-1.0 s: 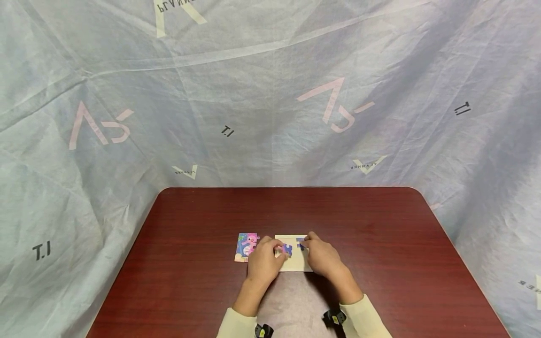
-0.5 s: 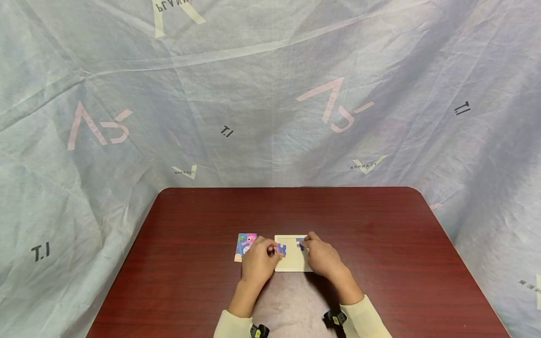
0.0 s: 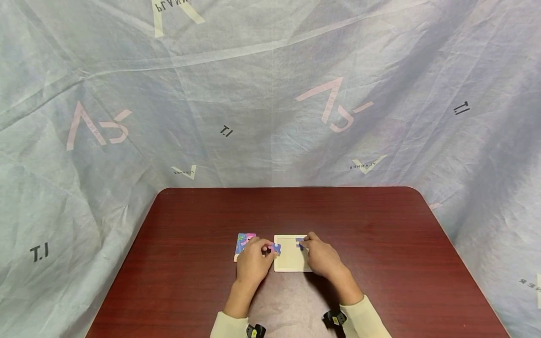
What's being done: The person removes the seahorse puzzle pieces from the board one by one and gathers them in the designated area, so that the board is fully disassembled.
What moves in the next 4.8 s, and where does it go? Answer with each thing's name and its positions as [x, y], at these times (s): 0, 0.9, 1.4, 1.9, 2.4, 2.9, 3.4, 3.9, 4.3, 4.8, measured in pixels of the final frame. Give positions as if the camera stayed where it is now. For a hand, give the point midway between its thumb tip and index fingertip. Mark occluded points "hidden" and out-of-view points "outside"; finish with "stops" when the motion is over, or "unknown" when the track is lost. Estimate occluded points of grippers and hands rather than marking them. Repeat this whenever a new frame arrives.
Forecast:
pink and blue puzzle piece: [275, 248] [263, 248] stops
left hand: [276, 250] [265, 249] [262, 247] [259, 248] [261, 248] [281, 256] [291, 266] [289, 271] [290, 269] [294, 259]

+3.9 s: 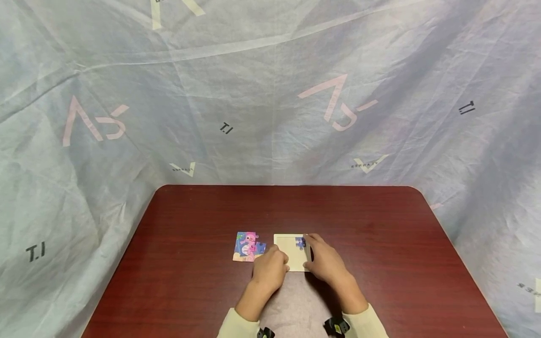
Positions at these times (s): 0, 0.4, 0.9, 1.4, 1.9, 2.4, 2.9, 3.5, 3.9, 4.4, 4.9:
purple-blue corner puzzle piece: [301, 242] [301, 242] [301, 242] [301, 242] [301, 242] [302, 243] [301, 244] [301, 246] [299, 247] [288, 242] [281, 240]
left hand: [289, 271] [289, 269] [294, 259] [304, 245] [304, 247] [303, 248] [304, 246] [302, 249] [300, 251] [291, 244] [284, 243]

